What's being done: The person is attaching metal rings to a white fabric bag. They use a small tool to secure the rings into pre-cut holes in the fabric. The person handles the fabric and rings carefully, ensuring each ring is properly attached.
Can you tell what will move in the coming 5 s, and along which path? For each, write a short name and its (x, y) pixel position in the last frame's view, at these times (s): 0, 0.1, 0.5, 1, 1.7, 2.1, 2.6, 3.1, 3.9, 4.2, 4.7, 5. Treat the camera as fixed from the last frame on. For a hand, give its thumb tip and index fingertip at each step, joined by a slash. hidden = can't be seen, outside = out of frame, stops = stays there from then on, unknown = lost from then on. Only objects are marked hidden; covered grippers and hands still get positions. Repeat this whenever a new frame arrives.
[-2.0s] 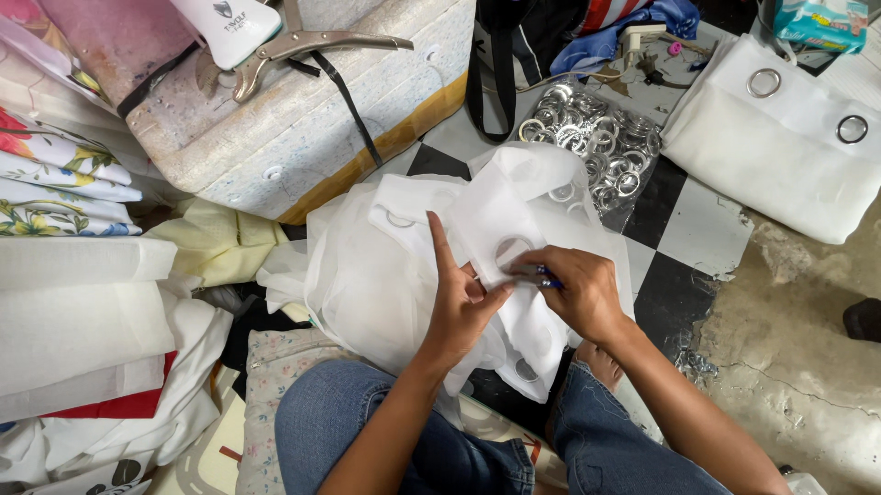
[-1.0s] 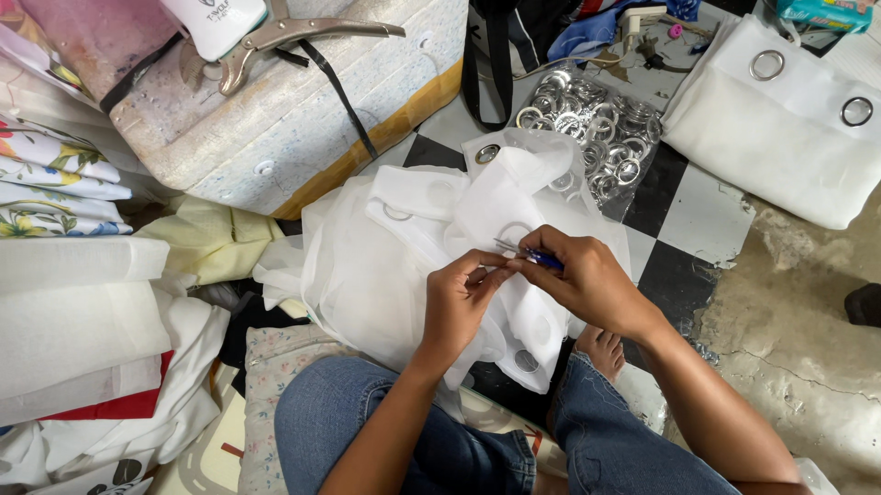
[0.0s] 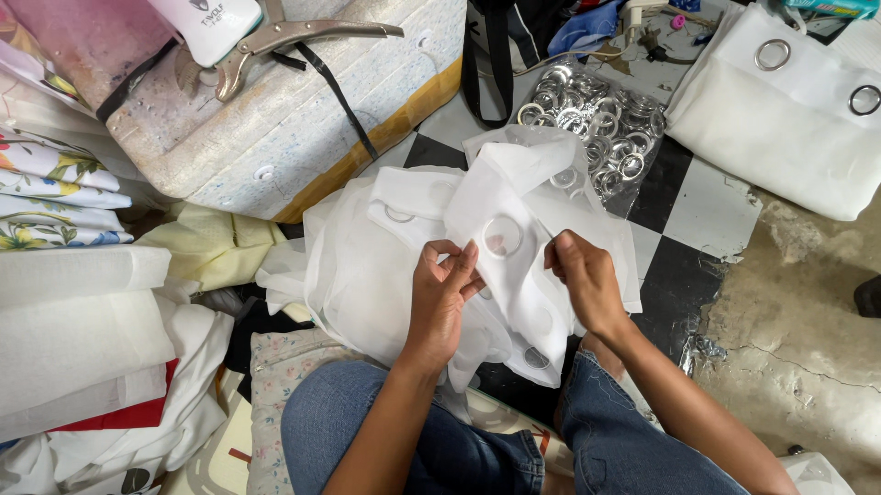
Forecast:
white sheer fabric: (461, 254) (461, 255) (461, 252) (467, 250) (467, 252) (465, 252) (466, 251) (466, 251) (457, 253) (448, 258) (437, 264) (437, 262)
small blue thread snips: (553, 243) (554, 255) (531, 275) (535, 273) (537, 271) (538, 271) (539, 271) (539, 268) (559, 273) (567, 276) (562, 270) (553, 266)
left hand: (471, 247)/(457, 251) (492, 249)/(463, 236) (508, 255)/(485, 236) (506, 258)/(491, 247) (516, 259)/(486, 233) (520, 264)/(493, 243) (489, 249)/(490, 278) (493, 253)/(497, 281) (504, 257)/(505, 282) (511, 258)/(513, 283) (514, 266)/(511, 296) (510, 257)/(503, 287)
right hand: (565, 235)/(547, 267) (559, 235)/(545, 282) (529, 258)/(528, 299) (532, 250)/(529, 288) (531, 254)/(544, 291) (535, 254)/(548, 291) (535, 253)/(554, 293) (537, 252)/(561, 292) (535, 262)/(577, 302) (532, 268)/(579, 304) (528, 277)/(578, 299) (535, 287)/(578, 279)

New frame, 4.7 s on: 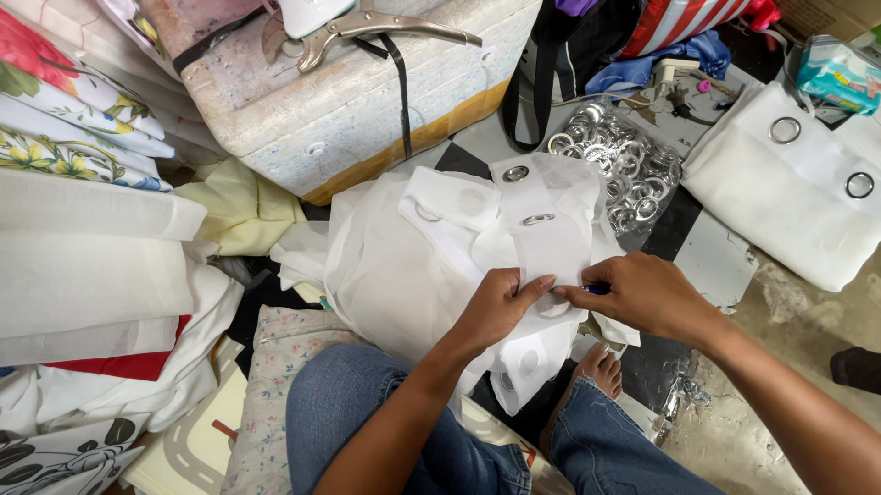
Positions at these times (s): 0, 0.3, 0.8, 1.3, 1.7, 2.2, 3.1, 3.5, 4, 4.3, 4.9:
white sheer fabric: (471, 264) (469, 262) (464, 267) (461, 267) (465, 265) (477, 263) (508, 258) (507, 263) (517, 259) (496, 258) (494, 263)
small blue thread snips: (595, 286) (583, 283) (575, 300) (579, 296) (577, 299) (574, 301) (581, 298) (577, 303) (603, 282) (620, 268) (571, 290)
left hand: (542, 278)/(534, 307) (540, 269)/(529, 296) (544, 271)/(521, 297) (538, 262)/(532, 287) (529, 262)/(530, 281) (525, 256)/(532, 275) (522, 262)/(538, 253) (522, 272)/(537, 260) (532, 266)/(551, 262) (533, 260)/(530, 256) (561, 308)/(547, 277)
right hand: (561, 288)/(605, 316) (563, 300)/(604, 299) (570, 311)/(594, 297) (563, 300)/(601, 305) (556, 302)/(597, 309) (553, 298)/(586, 316) (558, 287)/(573, 317) (556, 287)/(565, 318) (563, 278)/(567, 320) (603, 272)/(622, 280) (568, 292)/(597, 289)

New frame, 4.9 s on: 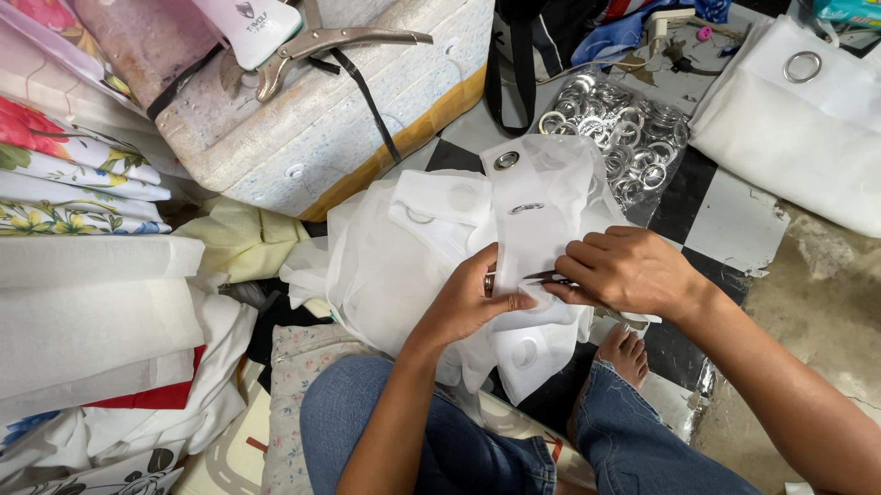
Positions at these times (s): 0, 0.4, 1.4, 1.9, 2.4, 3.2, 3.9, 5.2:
white sheer fabric: (468, 261) (473, 253) (499, 243) (502, 222) (483, 233) (501, 255) (453, 287) (439, 276)
small blue thread snips: (551, 278) (540, 301) (572, 257) (681, 216) (757, 188) (684, 204) (579, 227) (535, 217)
silver grommet ring: hidden hidden hidden hidden hidden hidden (527, 234) (488, 235)
left hand: (539, 299)/(525, 267) (536, 326)/(521, 279) (511, 333)/(535, 288) (388, 240)/(449, 217) (273, 261)/(343, 233) (448, 225)/(469, 273) (456, 225)/(474, 228) (501, 256)/(484, 245)
right hand: (546, 281)/(578, 274) (540, 306)/(568, 294) (556, 277)/(572, 262) (621, 199)/(651, 184) (747, 194)/(765, 188) (655, 187)/(664, 183) (533, 233)/(540, 220) (504, 219)/(516, 226)

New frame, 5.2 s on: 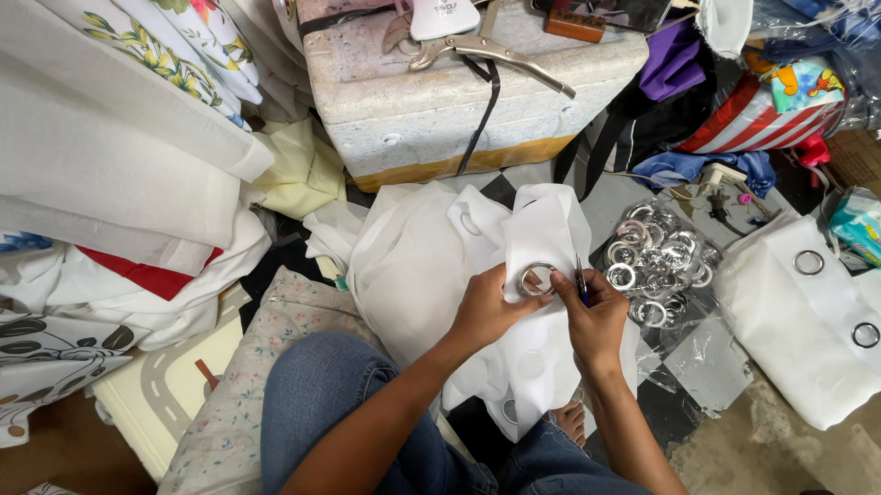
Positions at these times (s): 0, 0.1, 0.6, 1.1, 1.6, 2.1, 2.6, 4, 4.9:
small blue thread snips: (582, 285) (583, 284) (576, 285) (585, 286) (583, 286) (580, 288) (576, 291) (601, 290) (579, 294)
silver grommet ring: (537, 281) (539, 280) (535, 280) (543, 277) (543, 279) (543, 284) (533, 284) (555, 282) (554, 284)
left hand: (547, 304)/(532, 287) (544, 299)/(533, 285) (539, 298)/(528, 287) (534, 285)/(520, 293) (531, 286)/(513, 285) (528, 291)/(512, 291) (526, 277)/(510, 288) (524, 290)/(528, 287) (530, 294)/(524, 291)
right hand: (555, 273)/(561, 284) (555, 274)/(561, 285) (551, 275)/(559, 287) (561, 274)/(568, 286) (559, 277)/(566, 288) (556, 280)/(565, 290) (552, 282)/(560, 292) (576, 275)/(577, 288) (541, 289)/(566, 288)

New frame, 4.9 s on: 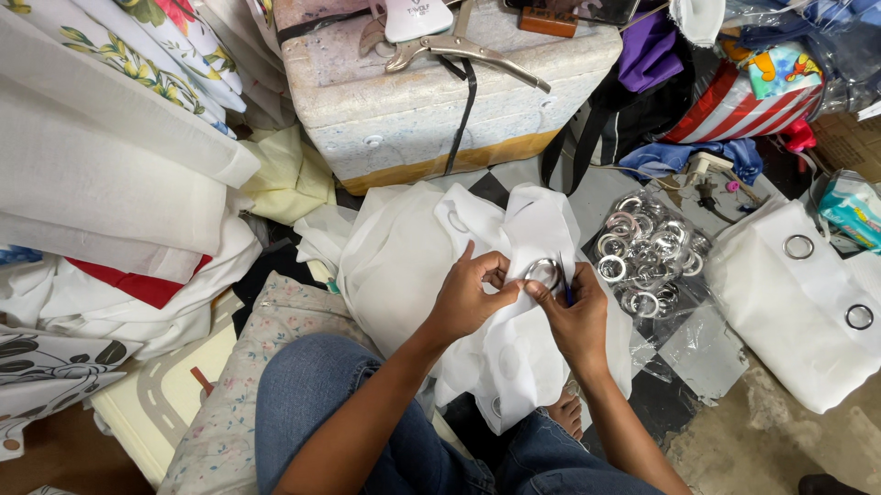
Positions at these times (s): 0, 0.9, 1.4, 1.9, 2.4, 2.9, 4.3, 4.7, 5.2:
small blue thread snips: (567, 286) (567, 284) (569, 285) (566, 289) (575, 287) (533, 300) (555, 294) (585, 283) (587, 286)
silver grommet ring: (542, 276) (531, 277) (530, 273) (526, 276) (528, 270) (523, 262) (529, 264) (535, 282) (532, 286)
left hand: (519, 288)/(513, 285) (524, 286)/(505, 283) (526, 284)/(514, 280) (521, 277)/(515, 273) (518, 269)/(511, 270) (510, 255)/(527, 261) (515, 262)/(525, 265) (524, 273)/(531, 264) (525, 274)/(512, 292)
right hand: (530, 282)/(554, 281) (541, 270)/(546, 276) (548, 272)/(552, 279) (541, 274)/(547, 280) (551, 267)/(580, 255) (521, 284)/(523, 257) (528, 276)/(533, 267) (551, 273)/(563, 293) (546, 288)/(561, 297)

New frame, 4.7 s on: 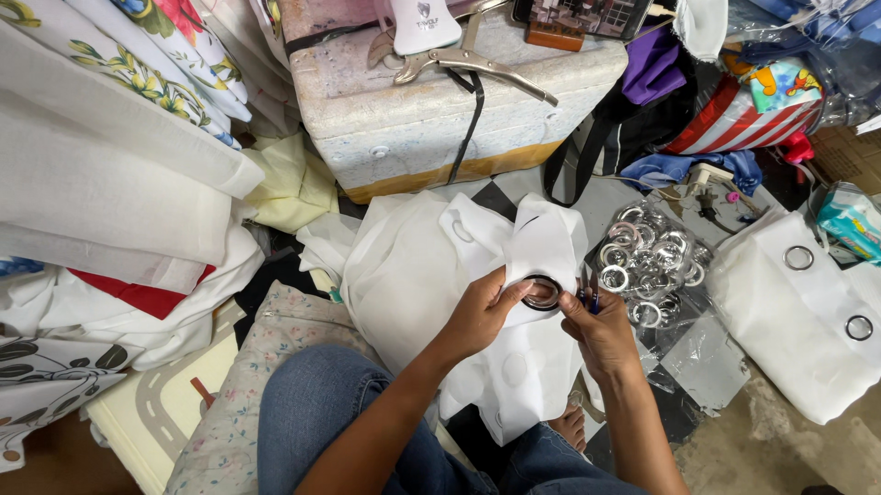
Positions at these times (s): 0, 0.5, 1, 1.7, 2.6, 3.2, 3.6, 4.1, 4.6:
small blue thread snips: (591, 294) (592, 297) (573, 301) (580, 297) (574, 300) (567, 308) (581, 301) (567, 307) (551, 313)
silver grommet ring: (541, 293) (538, 298) (529, 282) (534, 286) (532, 287) (523, 288) (535, 288) (523, 287) (537, 285)
left hand: (530, 284)/(536, 274) (532, 286)/(519, 304) (517, 277)/(495, 290) (523, 296)/(498, 302) (524, 295)/(504, 301) (508, 285)/(496, 289) (528, 294)/(514, 289) (514, 281)/(507, 282) (518, 271)/(524, 274)
right hand: (557, 284)/(569, 304) (551, 299)/(566, 308) (534, 289)/(549, 298) (539, 286)/(550, 304) (537, 293)/(551, 309) (527, 299)/(548, 311) (539, 295)/(558, 310) (527, 297)/(549, 309) (518, 299)/(557, 264)

